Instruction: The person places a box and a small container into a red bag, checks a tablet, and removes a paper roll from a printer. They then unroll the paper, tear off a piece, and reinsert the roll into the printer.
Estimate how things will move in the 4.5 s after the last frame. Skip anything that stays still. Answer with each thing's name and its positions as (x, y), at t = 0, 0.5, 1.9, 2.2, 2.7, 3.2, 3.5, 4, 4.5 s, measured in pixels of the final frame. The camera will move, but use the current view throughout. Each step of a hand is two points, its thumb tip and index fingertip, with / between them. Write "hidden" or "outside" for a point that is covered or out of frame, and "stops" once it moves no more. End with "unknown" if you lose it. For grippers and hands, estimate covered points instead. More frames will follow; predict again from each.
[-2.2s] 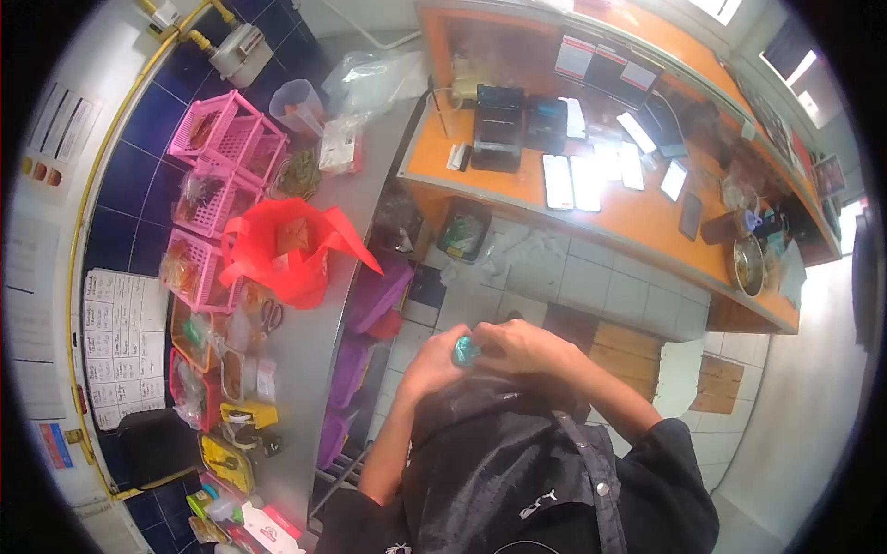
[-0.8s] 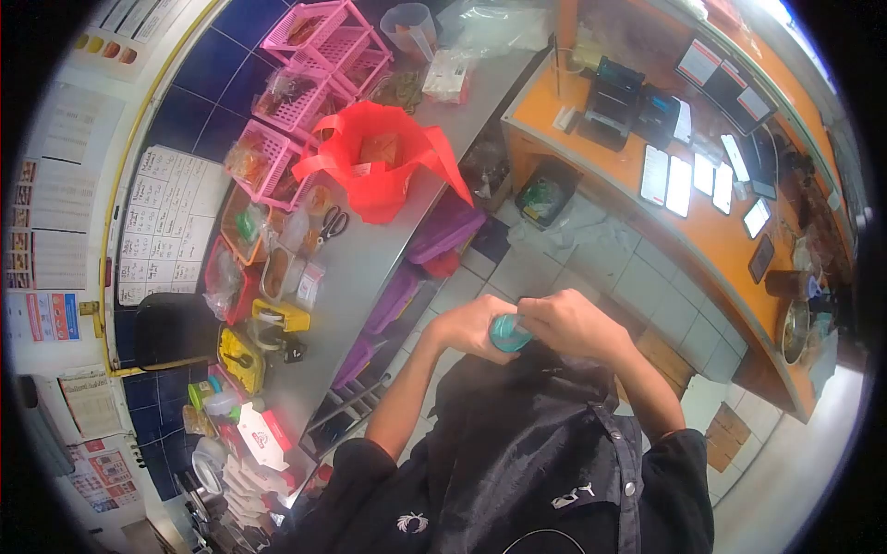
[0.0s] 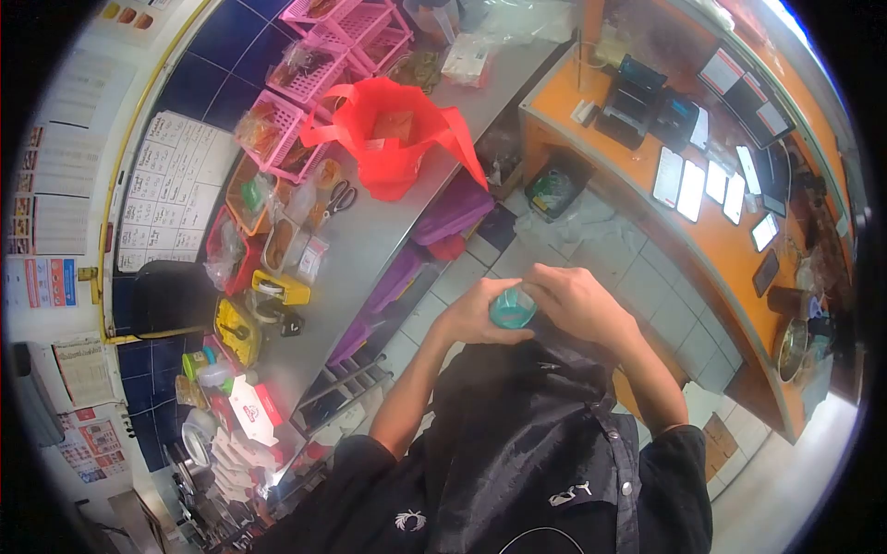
white receipt paper roll: (511, 309) (528, 310) (540, 248) (534, 278) (549, 281) (545, 277) (519, 270) (512, 280) (491, 293)
teal and white roll wrapper: (511, 309) (529, 318) (534, 260) (535, 275) (514, 232) (581, 185) (600, 259) (537, 343) (531, 353)
left hand: (529, 334)/(530, 301) (529, 291)/(534, 278) (546, 272)/(536, 234) (552, 306)/(557, 282) (549, 265)/(549, 239) (542, 321)/(535, 228) (523, 320)/(502, 214) (513, 322)/(519, 235) (493, 328)/(503, 253)
right hand: (531, 295)/(541, 294) (539, 297)/(550, 298) (543, 276)/(553, 272) (565, 283)/(577, 228) (556, 262)/(563, 255) (596, 204)/(582, 212) (605, 246)/(603, 232) (537, 295)/(539, 298) (519, 310)/(516, 302)

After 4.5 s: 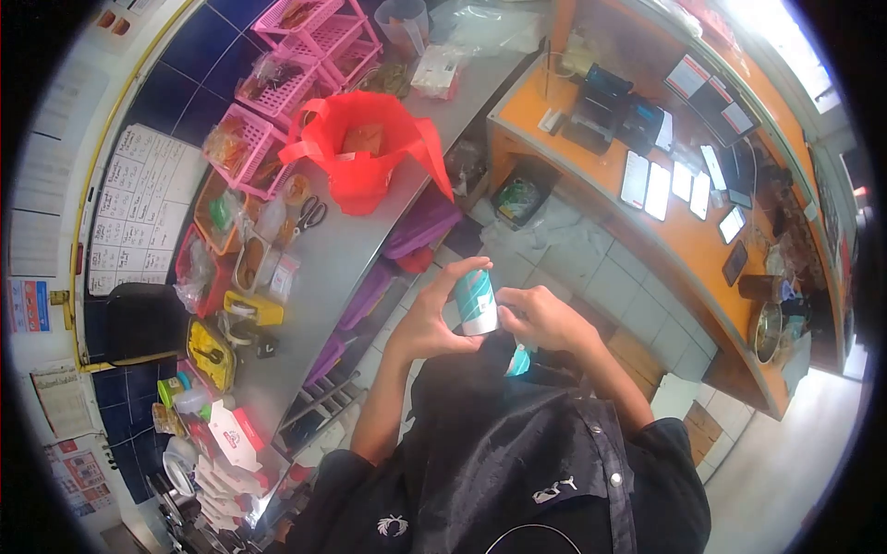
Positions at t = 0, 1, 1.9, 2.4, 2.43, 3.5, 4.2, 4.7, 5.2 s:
white receipt paper roll: (475, 302) (469, 282) (451, 267) (456, 196) (458, 193) (494, 93) (499, 84) (500, 84) (513, 79)
teal and white roll wrapper: (518, 357) (501, 340) (582, 206) (513, 253) (517, 249) (533, 126) (543, 107) (554, 105) (557, 114)
left hand: (479, 336)/(485, 262) (473, 300)/(468, 247) (446, 257)/(469, 252) (443, 185)/(457, 172) (446, 180)/(458, 168) (477, 83)/(488, 81) (483, 72)/(483, 72) (479, 71)/(491, 72) (488, 63)/(517, 73)
right hand: (503, 317)/(499, 309) (488, 296)/(495, 289) (569, 183)/(575, 171) (484, 206)/(492, 200) (488, 202)/(494, 197) (524, 100)/(516, 91) (533, 88)/(524, 65) (547, 85)/(533, 71) (548, 99)/(538, 78)

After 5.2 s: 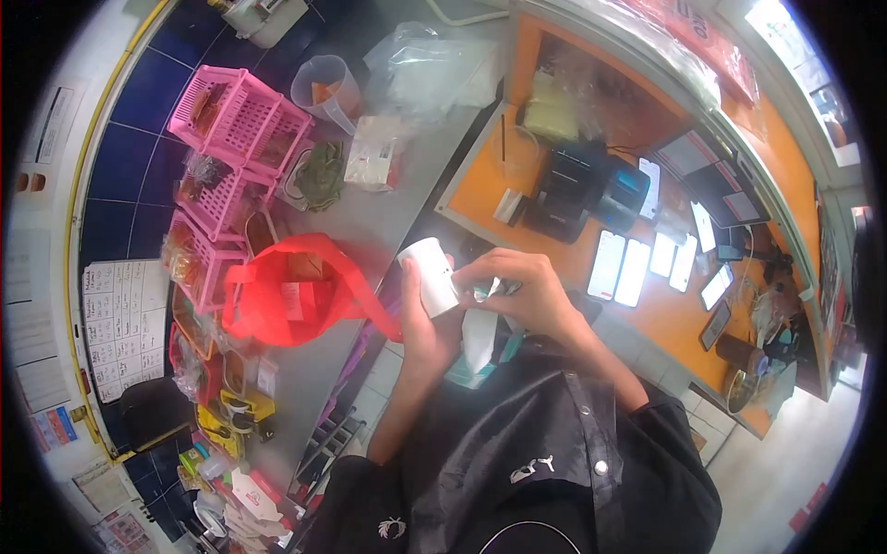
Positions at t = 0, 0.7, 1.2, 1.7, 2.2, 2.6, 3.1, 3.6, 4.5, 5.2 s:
white receipt paper roll: (431, 277) (440, 284) (441, 278) (447, 280) (446, 278) (442, 282) (447, 285) (441, 284) (440, 286) (485, 257)
teal and white roll wrapper: (481, 339) (477, 342) (495, 311) (489, 337) (488, 344) (486, 344) (487, 340) (504, 339) (496, 319) (512, 295)
left hand: (396, 263)/(439, 252) (415, 266)/(442, 246) (462, 285)/(434, 248) (469, 297)/(442, 261) (467, 297)/(439, 258) (462, 299)/(440, 260) (471, 306)/(445, 265) (470, 298)/(421, 268) (442, 299)/(410, 264) (479, 252)/(493, 242)
right hand: (475, 305)/(462, 278) (469, 295)/(472, 277) (479, 260)/(493, 238) (472, 278)/(472, 260) (466, 285)/(472, 262) (469, 284)/(472, 268) (468, 281)/(475, 272) (471, 271)/(475, 286) (473, 258)/(476, 260) (524, 248)/(517, 247)

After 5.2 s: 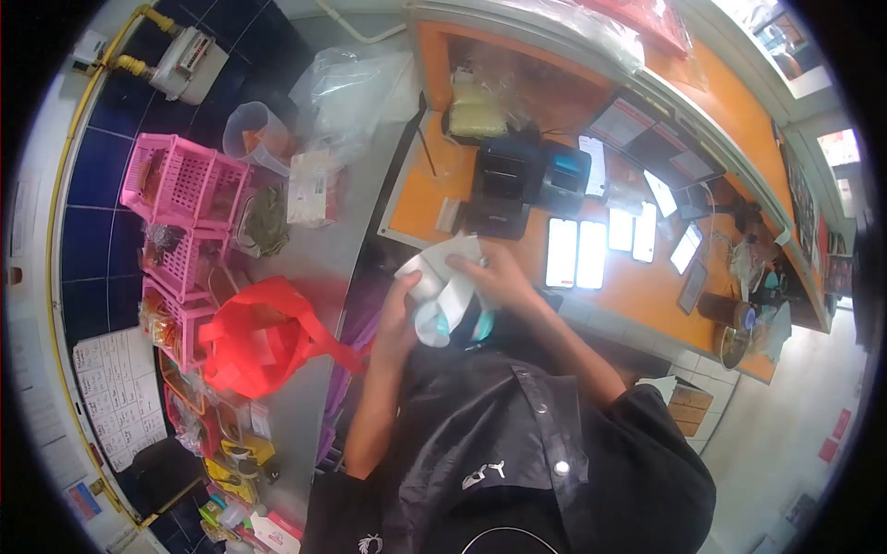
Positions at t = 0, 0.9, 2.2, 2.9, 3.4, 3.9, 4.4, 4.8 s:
white receipt paper roll: (420, 277) (467, 250) (499, 178) (497, 176) hidden hidden hidden hidden
blue-black receipt printer lid: (507, 152) (507, 152) (507, 152) (495, 150) (497, 177) stops
strip of white receipt paper: hidden (519, 237) (491, 240) (495, 239) (492, 250) (506, 219) (573, 311) (537, 263)
left hand: (414, 273)/(428, 259) (460, 235)/(480, 228) (495, 240)/(495, 236) (495, 263)/(498, 257) (492, 268)/(494, 265) (480, 227)/(479, 204) (480, 264)/(477, 224) (529, 279)/(532, 261)
right hand: (454, 262)/(450, 261) (536, 235)/(537, 229) (507, 189)/(517, 167) (518, 178)/(511, 143) (508, 222)/(499, 184) (511, 226)/(492, 207) (569, 317)/(564, 305) (541, 266)/(543, 246)

